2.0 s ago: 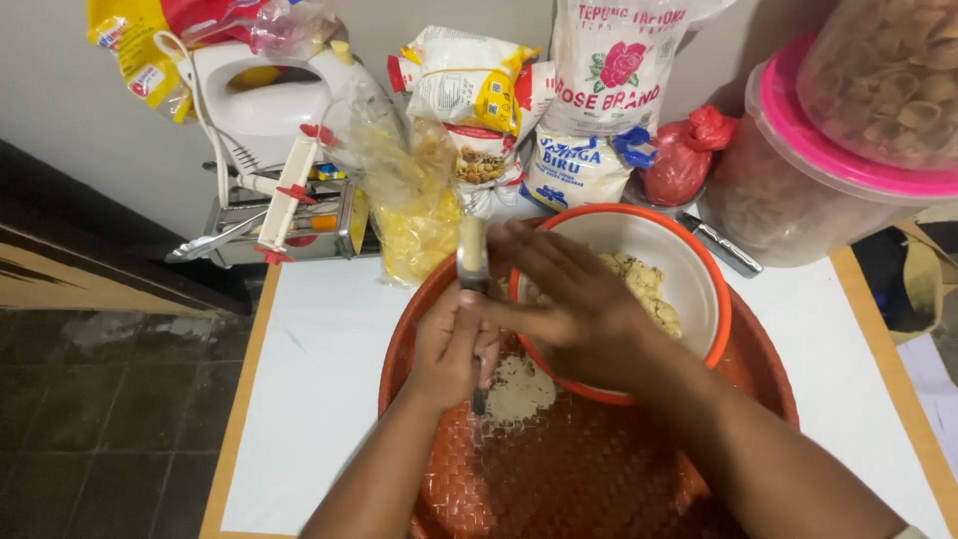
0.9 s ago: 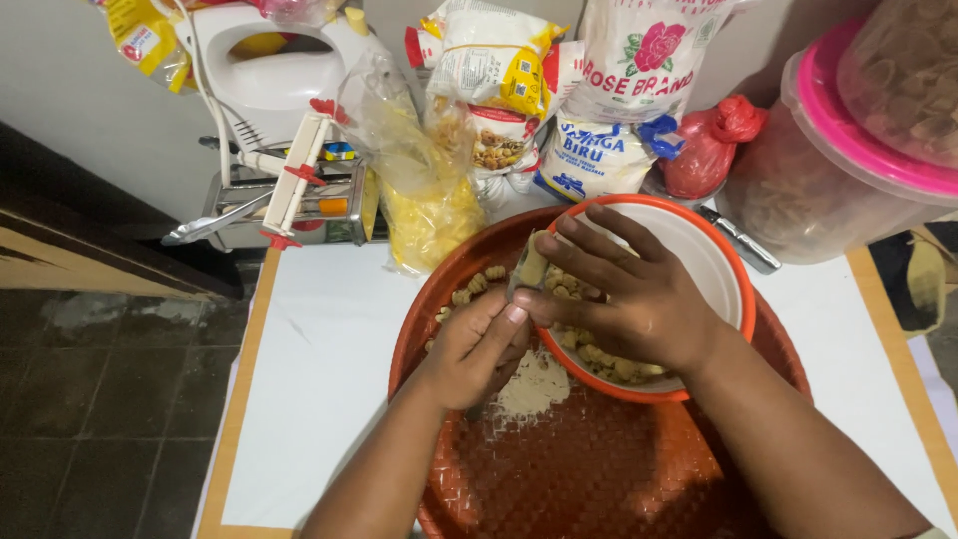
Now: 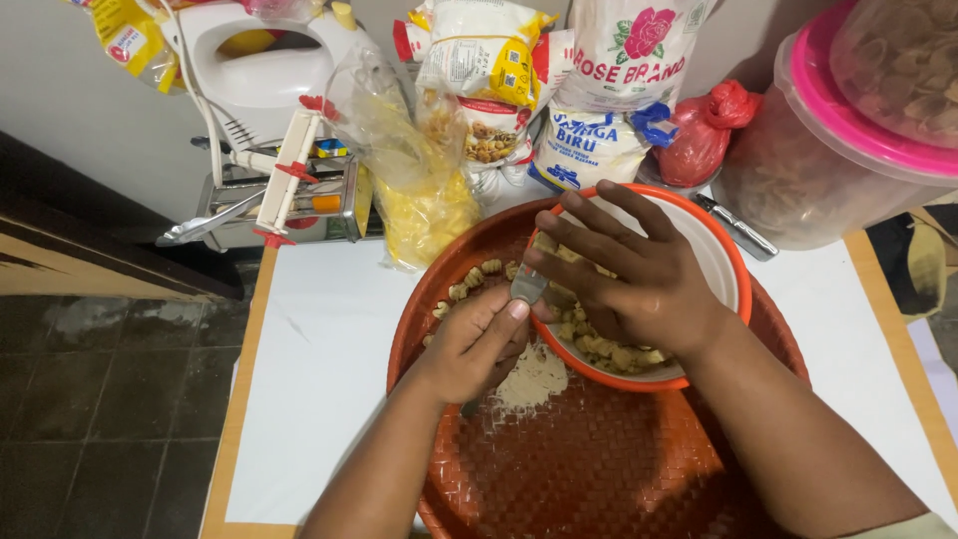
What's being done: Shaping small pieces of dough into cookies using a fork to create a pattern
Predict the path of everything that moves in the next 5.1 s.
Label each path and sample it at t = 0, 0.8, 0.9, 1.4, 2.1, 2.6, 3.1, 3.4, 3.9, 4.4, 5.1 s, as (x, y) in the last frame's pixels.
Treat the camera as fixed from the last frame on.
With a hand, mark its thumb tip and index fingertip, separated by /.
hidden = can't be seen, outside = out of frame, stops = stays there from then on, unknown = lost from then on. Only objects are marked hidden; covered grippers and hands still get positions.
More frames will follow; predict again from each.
metal fork: (519, 301) (520, 297) (521, 297) (522, 297) (536, 294) (549, 298) (550, 301) (547, 299) (548, 307) (549, 311) (570, 341)
small dough piece: (545, 241) hidden hidden hidden (549, 244) (562, 253) (568, 252) (567, 250) hidden hidden (623, 298)
left hand: (519, 308)/(546, 323) (517, 307)/(547, 317) (517, 306)/(547, 318) (518, 308)/(548, 318) (537, 309)/(558, 300) (548, 316)/(565, 307) (552, 321)/(561, 312) (544, 316)/(557, 312) (541, 330)/(547, 323) (540, 334)/(542, 327) (555, 360)/(539, 368)
right hand: (575, 272)/(531, 257) (603, 262)/(542, 236) (600, 261)/(542, 238) (590, 264)/(537, 242) (557, 267)/(566, 241) (569, 255)/(576, 235) (569, 252)/(579, 234) (570, 270)/(584, 233) (571, 270)/(572, 242) (594, 269)/(574, 248) (625, 307)/(586, 304)

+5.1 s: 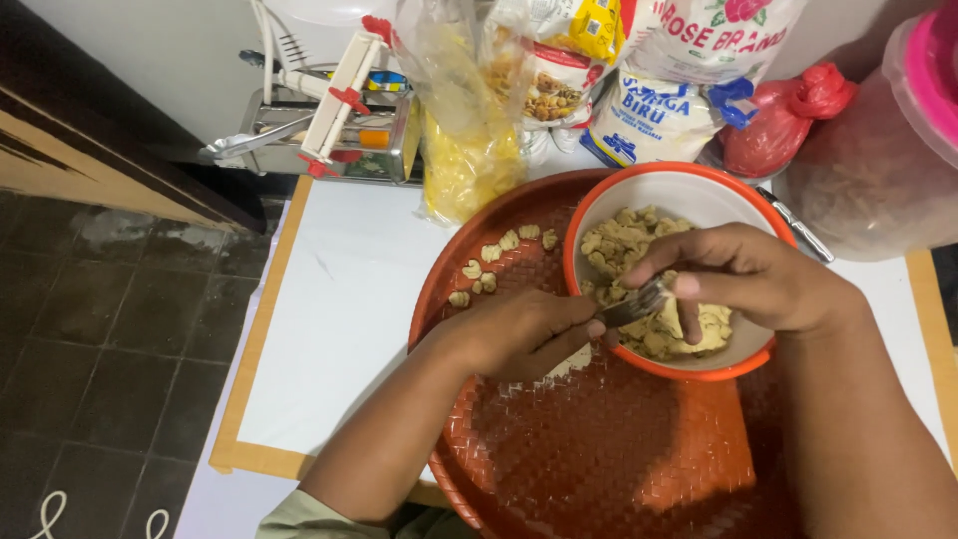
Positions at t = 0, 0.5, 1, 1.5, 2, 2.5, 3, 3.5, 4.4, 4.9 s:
metal fork: (611, 314) (614, 318) (608, 310) (587, 272) (456, 212) (419, 204) (451, 214) (470, 214) (586, 257) (609, 281)
small dough piece: (666, 280) (675, 293) (655, 279) (658, 241) (603, 228) (523, 272) (526, 265) (526, 265) hidden hidden
small dough piece: hidden hidden hidden hidden hidden hidden hidden hidden (664, 208) (646, 259)
left hand: (594, 331)/(572, 337) (596, 333)/(604, 344) (592, 314)/(564, 338) (578, 287)/(579, 315) (447, 220)/(486, 221) (411, 192)/(450, 193) (449, 203)/(481, 215) (469, 209)/(495, 217) (591, 256)/(599, 260) (620, 258)/(616, 263)
right hand: (676, 286)/(632, 279) (680, 276)/(648, 283) (672, 271)/(650, 264) (677, 245)/(661, 211) (606, 240)/(600, 207) (516, 289)/(509, 256) (653, 214)/(648, 213) (693, 245)/(672, 219) (656, 214)/(659, 176) (638, 274)/(641, 234)

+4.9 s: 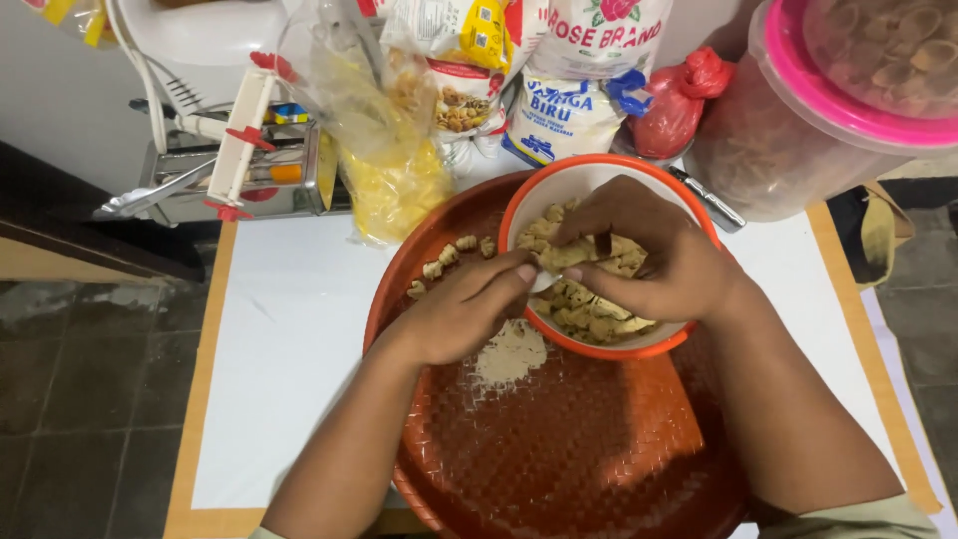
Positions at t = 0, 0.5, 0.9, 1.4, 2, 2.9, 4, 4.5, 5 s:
metal fork: (539, 280) (532, 282) (531, 271) (507, 278) (520, 270) (519, 268) (541, 287) (547, 306) (547, 286)
small dough piece: (566, 255) (557, 260) (550, 253) (565, 243) (555, 258) hidden hidden (551, 295) (553, 277)
left hand: (541, 258)/(546, 260) (530, 257)/(507, 322) (524, 256)/(498, 316) (505, 234)/(517, 306) (539, 264)/(490, 321) (517, 244)/(507, 301) (547, 287)/(537, 332) (556, 309)/(532, 344) (550, 275)/(534, 328)
right hand: (562, 270)/(556, 231) (544, 272)/(540, 252) (550, 255)/(545, 243) (571, 241)/(564, 229) (549, 262)/(543, 250) (606, 233)/(587, 214) (567, 303)/(562, 289) (571, 321)/(568, 308) (565, 286)/(564, 282)

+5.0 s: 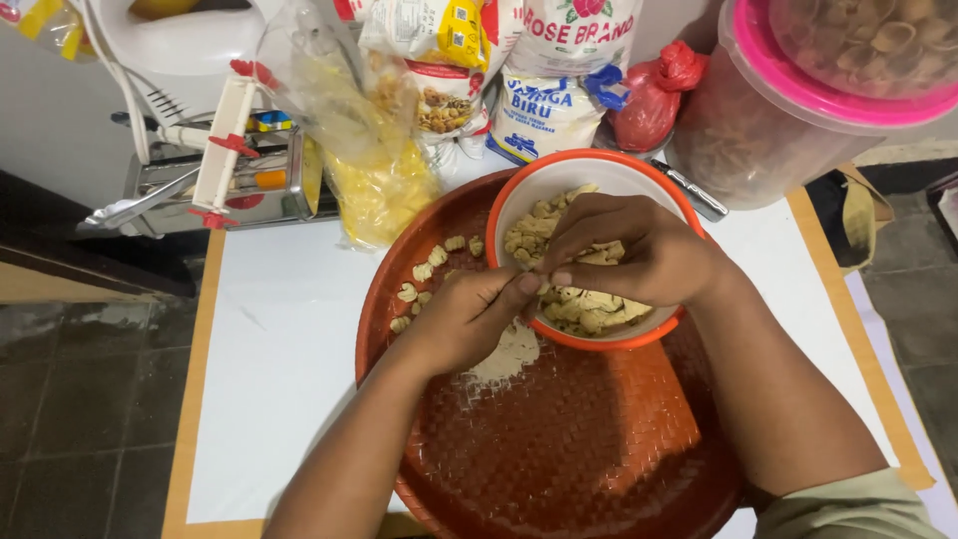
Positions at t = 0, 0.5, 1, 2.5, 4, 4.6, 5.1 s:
metal fork: (533, 279) (507, 280) (501, 243) (550, 252) (523, 249) (526, 253) (530, 263)
small dough piece: (539, 270) (541, 256) (508, 212) hidden hidden (464, 261) (468, 278)
left hand: (535, 266)/(523, 321) (529, 266)/(512, 313) (493, 242)/(518, 249) (501, 271)/(502, 255) (487, 259)/(489, 243) (492, 271)/(481, 231) (498, 295)/(493, 265)
right hand: (551, 277)/(549, 273) (558, 241)/(538, 237) (519, 228)/(507, 198) (589, 254)/(554, 253) (562, 252)/(542, 240) (562, 250)/(538, 235) (561, 261)/(539, 251)

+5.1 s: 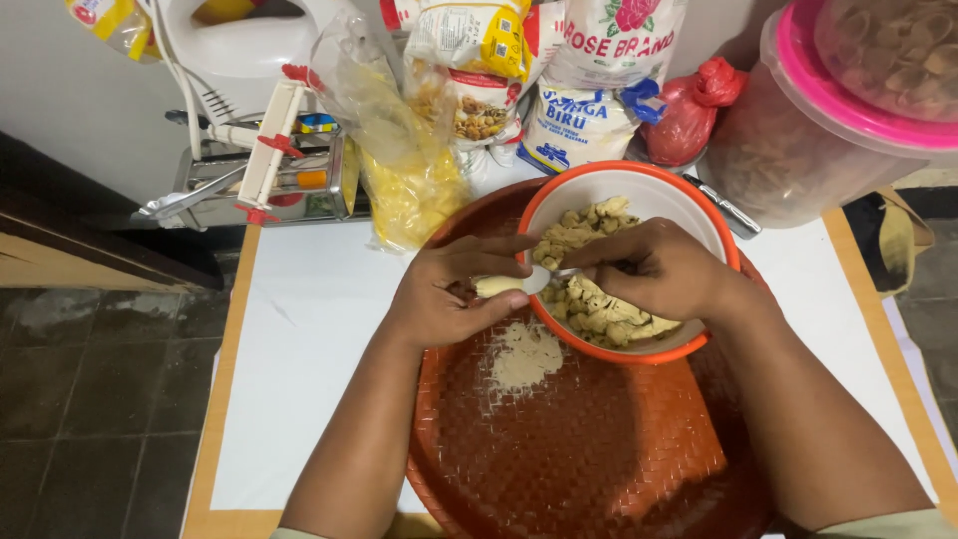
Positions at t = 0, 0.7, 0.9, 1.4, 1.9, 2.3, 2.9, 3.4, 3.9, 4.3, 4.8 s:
metal fork: (560, 274) (559, 269) (559, 270) (562, 270) (567, 269) (570, 266) (583, 223) (575, 234) (566, 255) (561, 263) (564, 270)
small dough piece: (500, 286) (498, 282) (497, 283) (498, 284) (503, 281) (515, 278) (521, 213) (518, 232) (501, 270) (488, 286) hidden
left hand: (530, 304)/(525, 274) (527, 293)/(522, 266) (525, 296)/(519, 272) (524, 294)/(520, 275) (525, 294)/(522, 269) (509, 279)/(517, 268) (486, 238)/(479, 205) (495, 239)/(497, 222) (523, 268)/(521, 259) (518, 275)/(517, 279) (530, 286)/(531, 282)
right hand: (592, 273)/(569, 263) (594, 273)/(575, 258) (596, 274)/(571, 263) (591, 272)/(571, 260) (596, 269)/(571, 259) (594, 266)/(569, 256) (606, 236)/(587, 217) (596, 241)/(574, 224) (595, 264)/(569, 245) (588, 267)/(567, 251) (582, 269)/(563, 256)

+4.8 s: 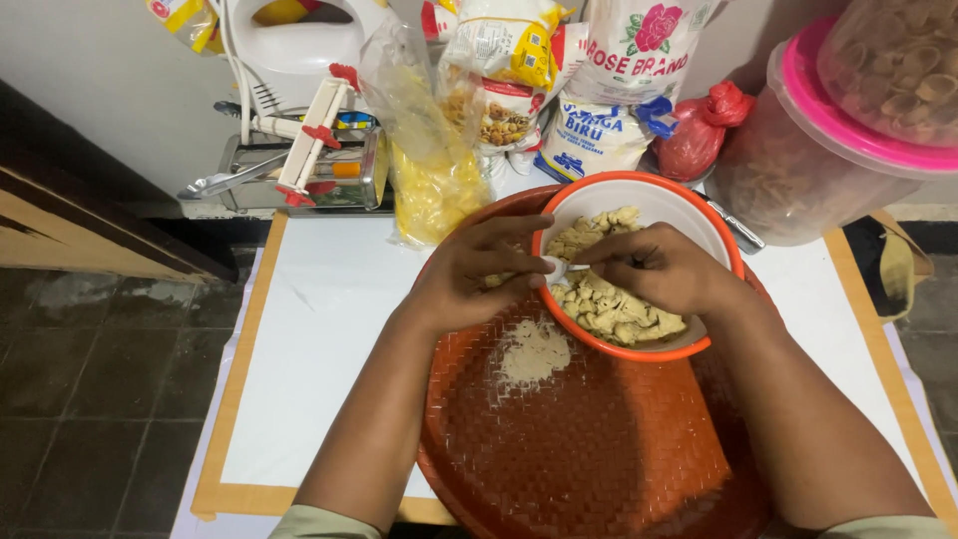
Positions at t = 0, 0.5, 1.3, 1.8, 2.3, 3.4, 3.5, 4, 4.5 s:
metal fork: (576, 268) (574, 272) (583, 253) (581, 252) (580, 246) (579, 248) (579, 248) (584, 238) (592, 230)
small dough piece: hidden hidden (533, 251) (529, 250) (526, 246) (524, 250) (524, 251) (528, 236) (534, 221)
left hand: (548, 273)/(549, 269) (546, 277)/(549, 278) (519, 254)/(514, 239) (511, 249)/(505, 237) (506, 243)/(510, 232) (502, 242)/(508, 234) (504, 245)/(508, 238) (499, 241)/(507, 231) (510, 257)/(516, 220)
right hand: (594, 268)/(576, 255) (588, 272)/(573, 261) (596, 256)/(585, 242) (595, 255)/(582, 240) (595, 256)/(586, 236) (598, 256)/(585, 237) (598, 256)/(584, 238) (602, 250)/(589, 229) (603, 240)/(594, 221)

